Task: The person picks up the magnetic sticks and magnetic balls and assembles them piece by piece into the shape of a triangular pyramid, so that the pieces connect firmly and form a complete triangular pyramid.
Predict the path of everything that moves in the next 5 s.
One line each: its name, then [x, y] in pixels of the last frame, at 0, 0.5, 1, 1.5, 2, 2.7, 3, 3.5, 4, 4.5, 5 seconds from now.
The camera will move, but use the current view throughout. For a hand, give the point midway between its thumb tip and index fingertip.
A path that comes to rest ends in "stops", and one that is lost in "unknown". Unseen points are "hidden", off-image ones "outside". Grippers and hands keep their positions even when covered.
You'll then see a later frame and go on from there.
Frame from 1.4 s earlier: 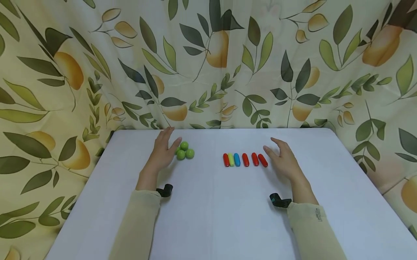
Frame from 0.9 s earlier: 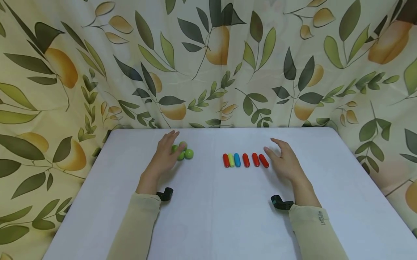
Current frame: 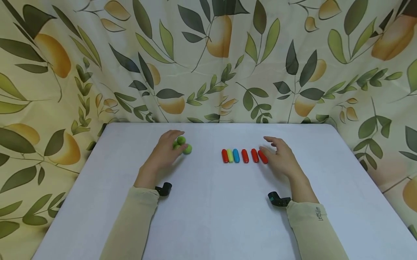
red magnetic stick: [263, 156] [263, 156] [263, 156] [262, 156] [262, 155] [263, 155] [263, 154] [264, 152] [264, 150] [264, 149] [261, 146]
left hand: [193, 139] [195, 145] [196, 148] [196, 148] [197, 151] [197, 150] [197, 150] [197, 150] [198, 148] [199, 147] [203, 147]
right hand: [269, 142] [269, 145] [270, 148] [268, 152] [269, 154] [270, 153] [270, 152] [271, 152] [272, 152] [271, 150] [267, 148]

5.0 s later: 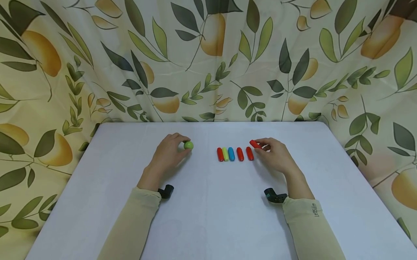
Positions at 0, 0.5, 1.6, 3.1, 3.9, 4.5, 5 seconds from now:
green magnetic ball: [188, 145] [192, 146] [201, 148] [210, 153] stops
red magnetic stick: [255, 144] [250, 145] [235, 148] [229, 152] stops
left hand: [198, 146] [201, 146] [210, 149] [220, 154] stops
right hand: [262, 146] [257, 146] [242, 150] [235, 154] stops

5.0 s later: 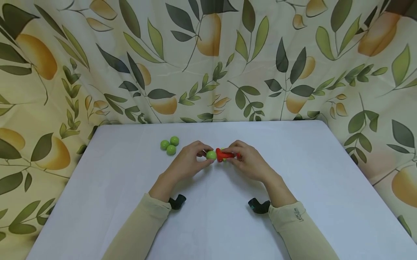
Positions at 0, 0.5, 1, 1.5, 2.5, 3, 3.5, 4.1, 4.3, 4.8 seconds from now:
green magnetic ball: [211, 155] [211, 156] [208, 160] [202, 158] [201, 158] [201, 158] [201, 158] [201, 157] stops
red magnetic stick: [226, 155] [225, 156] [221, 159] [213, 156] [213, 156] [213, 156] [213, 156] [212, 154] [212, 152] [211, 150]
left hand: [221, 156] [221, 157] [221, 160] [215, 159] [213, 159] [214, 159] [213, 159] [213, 158] stops
right hand: [231, 157] [231, 158] [227, 161] [243, 151] [255, 151] [258, 152] [257, 152] [256, 152] [255, 151] [248, 149]

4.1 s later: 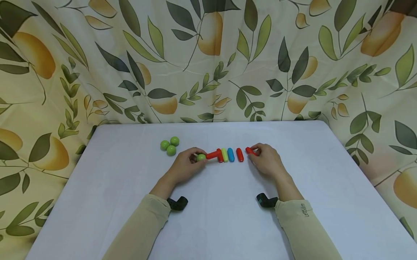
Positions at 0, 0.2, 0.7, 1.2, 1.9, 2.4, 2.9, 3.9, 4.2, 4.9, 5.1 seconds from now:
red magnetic stick: [213, 155] [213, 153] [212, 150] stops
red magnetic stick: [251, 152] [250, 151] [244, 150] [233, 153] [220, 161] [219, 163] [216, 164] [213, 165] stops
right hand: [258, 152] [256, 151] [249, 150] [238, 154] [225, 162] [224, 165] [225, 163] [248, 148] [247, 150] stops

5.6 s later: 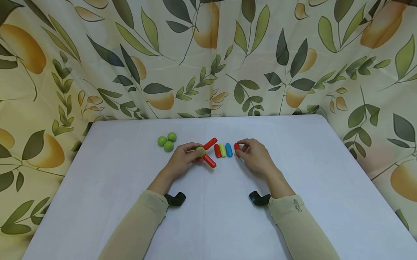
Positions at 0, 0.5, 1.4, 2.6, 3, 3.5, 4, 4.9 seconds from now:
green magnetic ball: [200, 152] [201, 151] [201, 151] [202, 151] [202, 151] [205, 154] [209, 157] [212, 155]
red magnetic stick: [210, 144] [210, 143] [210, 143] [208, 140] [204, 140] [194, 147] [198, 152] [199, 155]
red magnetic stick: [209, 161] [210, 161] [210, 161] [215, 156] [215, 153] [210, 143] [214, 147] [210, 143]
right hand: [243, 148] [244, 147] [243, 147] [243, 146] [242, 146] [233, 149] [218, 161] [220, 155]

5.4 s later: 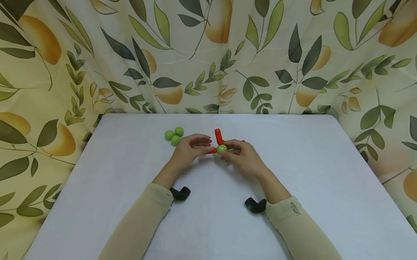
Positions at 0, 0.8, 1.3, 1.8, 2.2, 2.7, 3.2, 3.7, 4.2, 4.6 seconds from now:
green magnetic ball: [222, 149] [231, 143] [232, 144] [231, 144] [232, 144] [231, 144] [230, 144] [229, 146] [228, 149] [229, 150]
red magnetic stick: [211, 151] [218, 143] [218, 144] [218, 144] [219, 144] [217, 144] [217, 145] [215, 146] stops
red magnetic stick: [219, 136] [230, 130] [230, 131] [229, 131] [230, 131] [229, 131] [228, 132] [227, 133] [228, 136] [228, 137]
green magnetic ball: [175, 140] [175, 140] [177, 143] [188, 142] [199, 142] [202, 147] stops
left hand: [218, 143] [185, 139] [187, 143] [198, 141] [207, 141] [209, 144] stops
right hand: [228, 150] [237, 143] [238, 143] [238, 144] [238, 143] [237, 144] [236, 145] [235, 146] stops

